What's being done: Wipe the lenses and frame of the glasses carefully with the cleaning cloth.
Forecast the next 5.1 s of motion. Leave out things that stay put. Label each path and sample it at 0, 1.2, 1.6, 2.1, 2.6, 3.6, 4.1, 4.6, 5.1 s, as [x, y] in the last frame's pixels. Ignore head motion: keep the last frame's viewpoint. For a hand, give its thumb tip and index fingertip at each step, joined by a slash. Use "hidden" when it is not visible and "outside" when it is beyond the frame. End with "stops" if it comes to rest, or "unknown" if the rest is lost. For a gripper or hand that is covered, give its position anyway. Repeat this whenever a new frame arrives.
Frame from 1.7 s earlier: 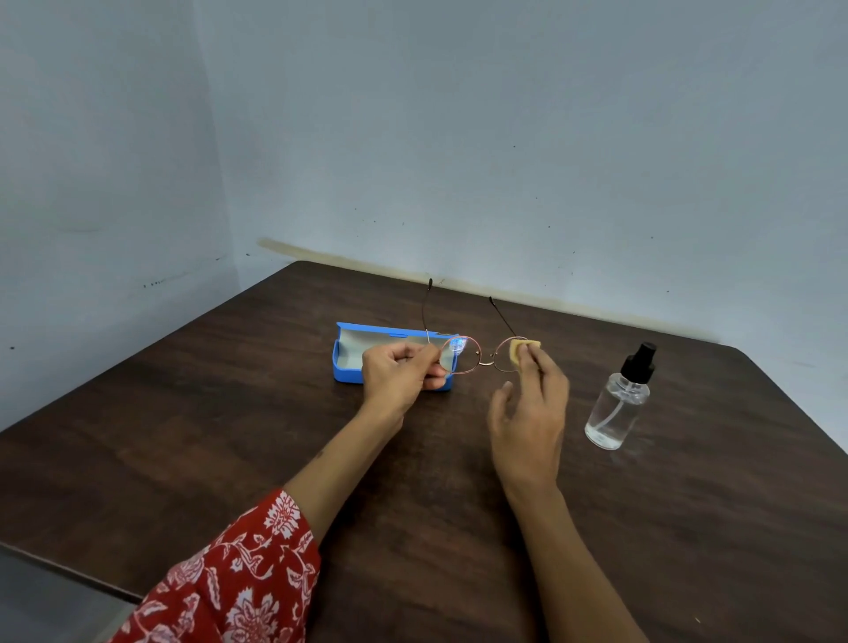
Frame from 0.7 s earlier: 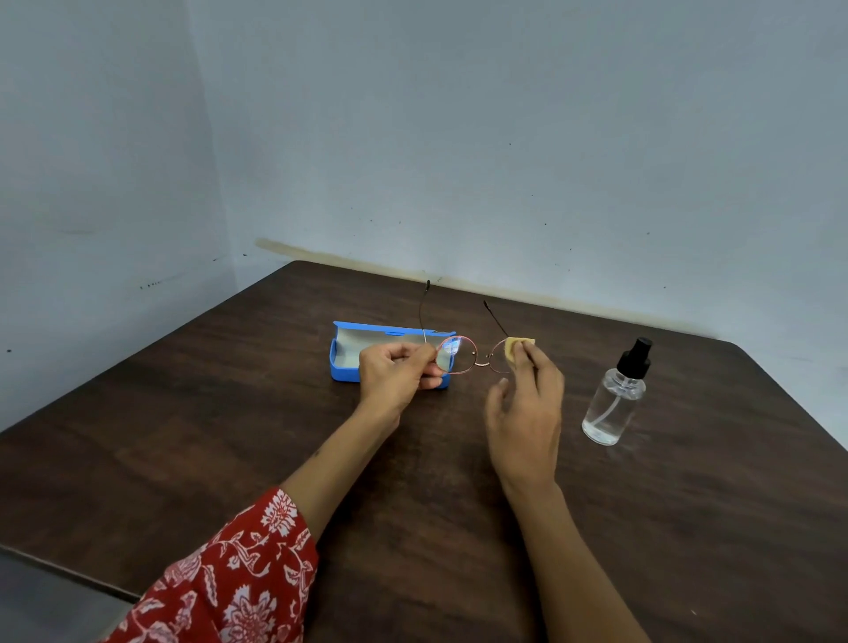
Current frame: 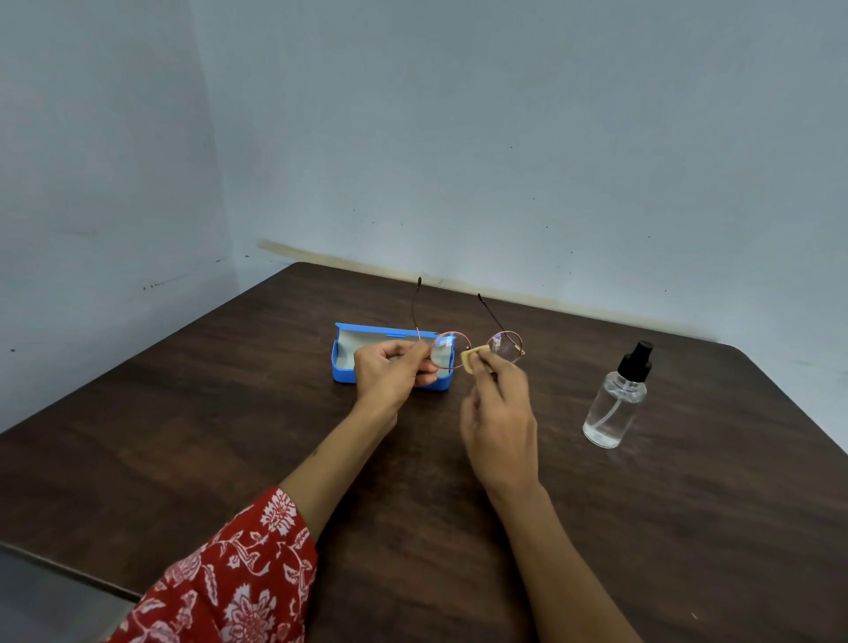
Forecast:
thin metal-framed glasses: [477, 343] [467, 394] [464, 392] [463, 393] [472, 410] stops
yellow cleaning cloth: [473, 358] [523, 387] [516, 388] [510, 387] [525, 386] [524, 403] [524, 405] [522, 409] [529, 386]
left hand: [426, 346]/[430, 350] [422, 375]/[420, 371] [421, 377]/[419, 369] [419, 380]/[418, 370] [424, 398]/[428, 395] stops
right hand: [482, 386]/[475, 350] [524, 385]/[526, 370] [543, 392]/[539, 363] [502, 386]/[518, 370] [518, 384]/[541, 367] [517, 404]/[531, 387] [517, 403]/[531, 383] [516, 406]/[532, 388] [522, 388]/[538, 373]

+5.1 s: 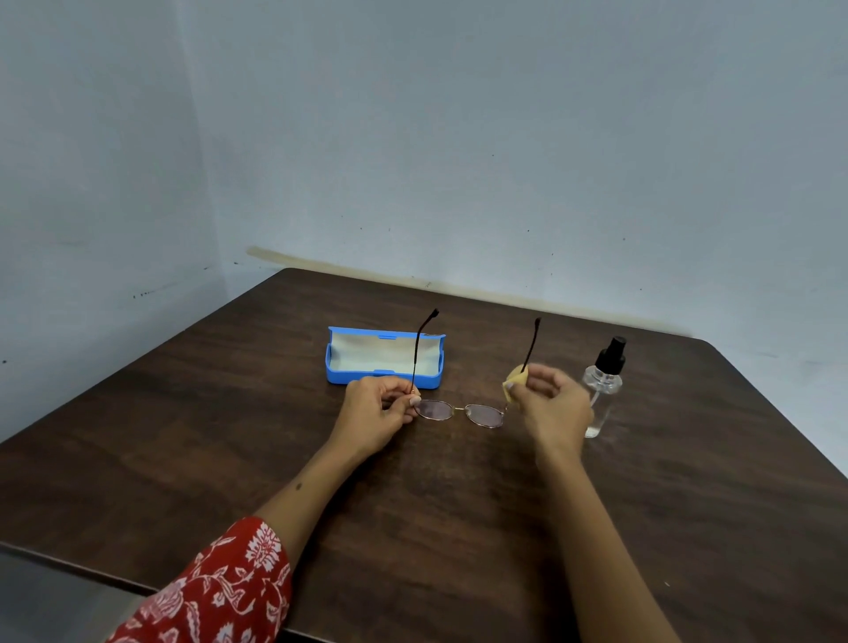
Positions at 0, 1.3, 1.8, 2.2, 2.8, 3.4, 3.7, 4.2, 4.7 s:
yellow cleaning cloth: [514, 381] [511, 390] [513, 386] [532, 346] [525, 358] [531, 336] [537, 319] [530, 340] [540, 297]
right hand: [507, 383]/[522, 368] [507, 389]/[521, 373] [506, 389]/[521, 373] [522, 348]/[542, 333] [516, 361]/[533, 346] [527, 334]/[541, 322] [533, 320]/[547, 305] [526, 339]/[538, 321] [543, 288]/[553, 282]

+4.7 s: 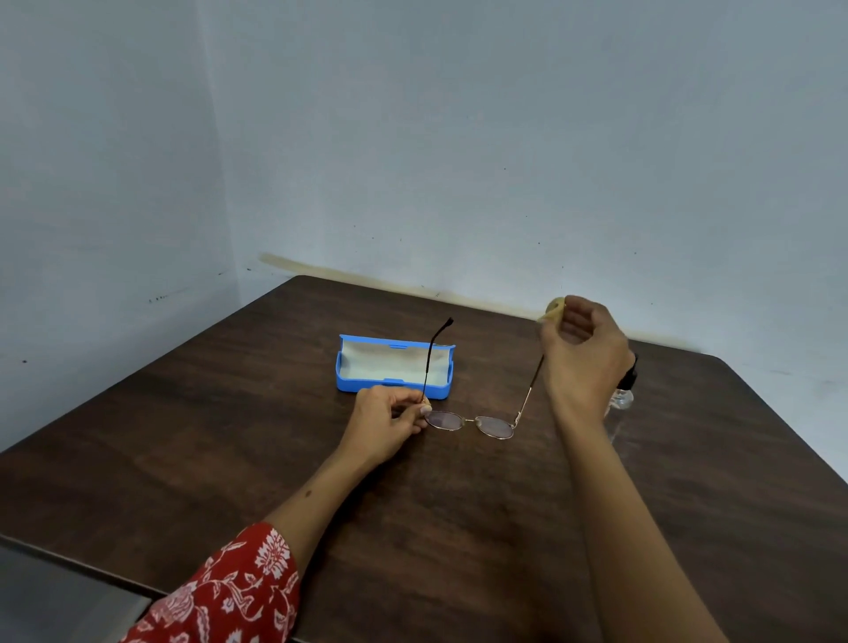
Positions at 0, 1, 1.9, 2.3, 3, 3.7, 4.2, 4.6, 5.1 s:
yellow cleaning cloth: [553, 312] [434, 367] [435, 346] [434, 357] [430, 370] [439, 331] [441, 324] [444, 323] [449, 320]
right hand: [555, 303]/[566, 297] [429, 373]/[441, 352] [433, 354]/[439, 334] [434, 359]/[438, 344] [428, 373]/[432, 355] [438, 340]/[444, 320] [439, 330]/[448, 312] [441, 329]/[451, 313] [444, 326]/[456, 309]

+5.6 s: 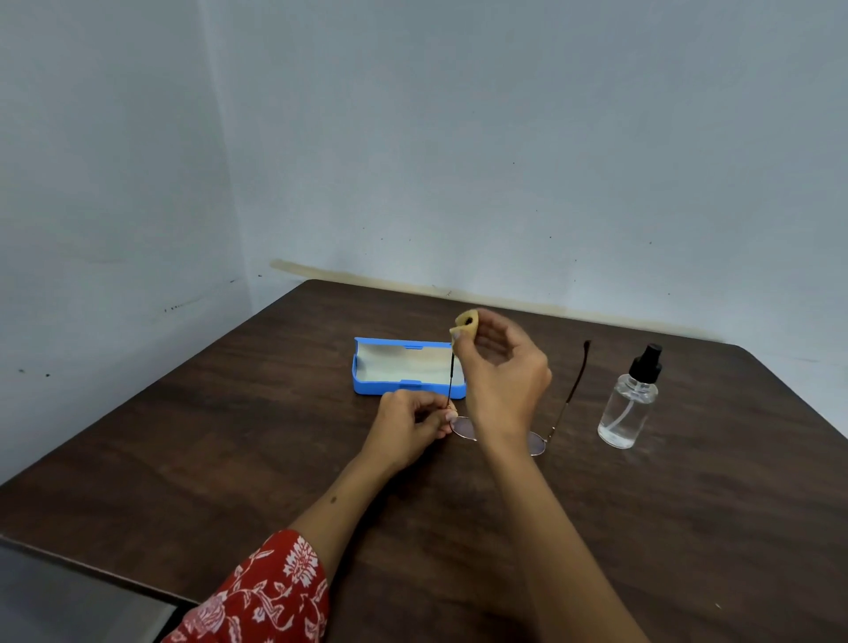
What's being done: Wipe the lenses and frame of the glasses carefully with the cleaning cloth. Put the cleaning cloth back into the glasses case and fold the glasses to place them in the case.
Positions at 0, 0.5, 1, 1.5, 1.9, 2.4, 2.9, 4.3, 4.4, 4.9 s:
thin metal-framed glasses: [497, 430] [496, 430] [495, 428] [496, 426] [497, 426] [504, 416] [564, 441] [565, 460] stops
yellow cleaning cloth: [465, 323] [455, 347] [449, 372] [448, 376] [458, 322] [571, 418] [607, 455] [505, 492] [474, 495] [407, 490]
left hand: [446, 410]/[453, 408] [444, 410]/[453, 405] [441, 410]/[453, 403] [439, 411]/[453, 402] [446, 410]/[455, 412] [452, 404]/[459, 403] [512, 427]/[513, 418] [499, 473]/[500, 440] [472, 481]/[474, 450] [405, 470]/[409, 451]
right hand: [462, 329]/[472, 313] [451, 350]/[455, 338] [445, 372]/[448, 358] [444, 377]/[448, 361] [454, 330]/[460, 313] [568, 415]/[567, 394] [611, 462]/[607, 422] [516, 493]/[502, 456] [481, 482]/[471, 459] [417, 460]/[412, 458]

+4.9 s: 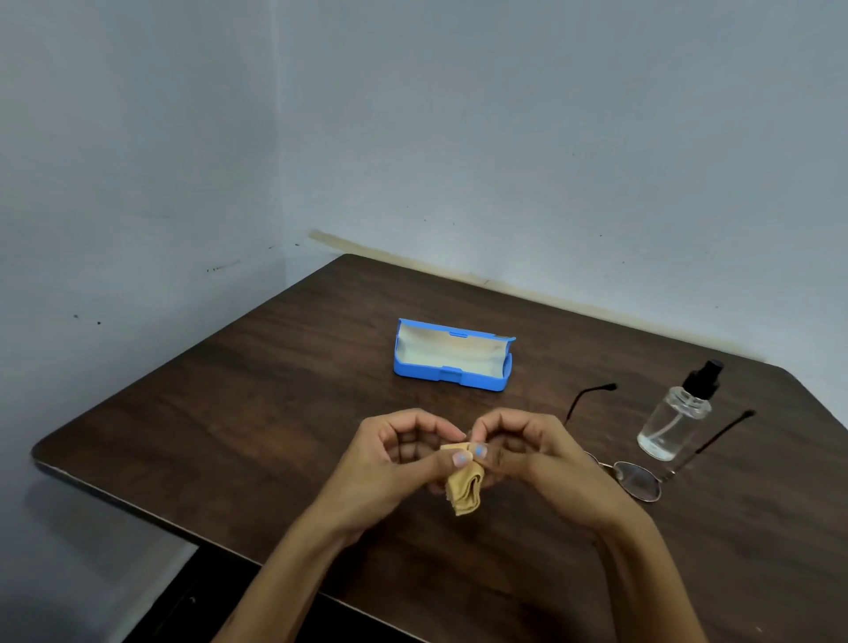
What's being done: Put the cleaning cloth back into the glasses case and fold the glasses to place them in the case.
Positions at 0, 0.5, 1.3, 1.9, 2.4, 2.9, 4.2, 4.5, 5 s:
thin metal-framed glasses: [607, 465] [607, 465] [607, 465] [607, 465] [607, 465] [607, 465] [608, 466] [602, 464] [588, 458]
yellow cleaning cloth: [462, 480] [414, 429] [446, 358] [454, 356] [452, 363] stops
left hand: [467, 461]/[466, 441] [428, 417]/[414, 424] [412, 346]/[398, 348] [419, 345]/[415, 354] [412, 354]/[410, 341] [416, 342]/[407, 325] [556, 427]/[557, 420] [551, 424]/[553, 417] [544, 423]/[547, 418]
right hand: [471, 451]/[467, 448] [447, 401]/[440, 398] [493, 353]/[493, 363] [497, 352]/[505, 351] [496, 364]/[500, 359] [503, 355]/[514, 341] [689, 484]/[675, 456] [671, 485]/[658, 462] [658, 475]/[641, 460]

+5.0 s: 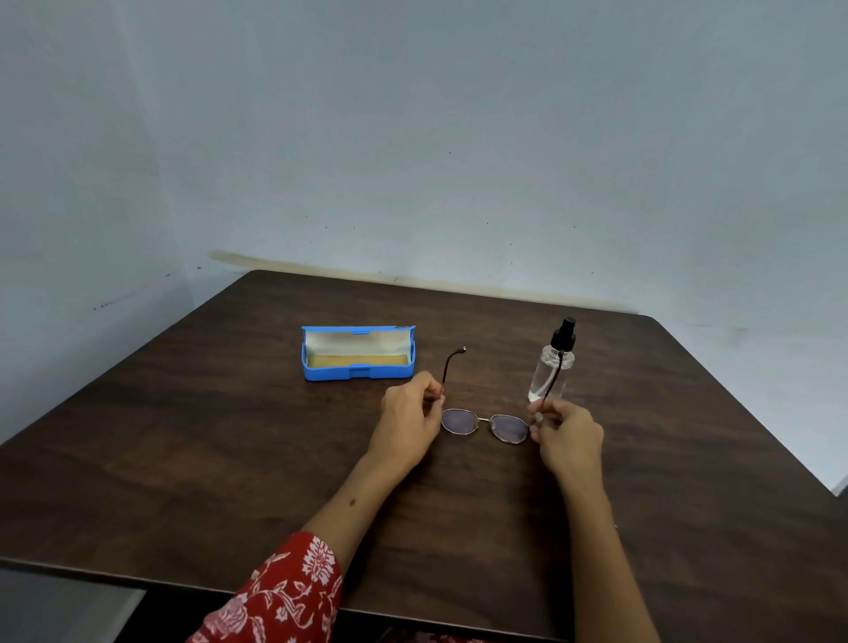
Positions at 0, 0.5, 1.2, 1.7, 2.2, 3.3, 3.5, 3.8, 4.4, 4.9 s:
thin metal-framed glasses: [484, 420] [477, 420] [474, 420] [472, 419] [473, 420] [425, 403] [415, 403] [394, 378] [364, 353] [361, 360]
left hand: [442, 397]/[443, 393] [446, 412]/[453, 396] [449, 412]/[450, 403] [440, 421]/[437, 380] [429, 407]/[440, 391] [373, 405]/[377, 390] [363, 403]/[363, 389] [341, 379]/[342, 372] [313, 352]/[307, 343] [310, 359]/[311, 350]
right hand: [542, 422]/[526, 413] [540, 422]/[522, 410] [531, 415]/[514, 415] [516, 418]/[508, 412] [526, 419]/[519, 418] [480, 422]/[470, 414] [467, 423]/[458, 415] [443, 387]/[436, 384] [406, 351]/[404, 349] [403, 353]/[405, 348]

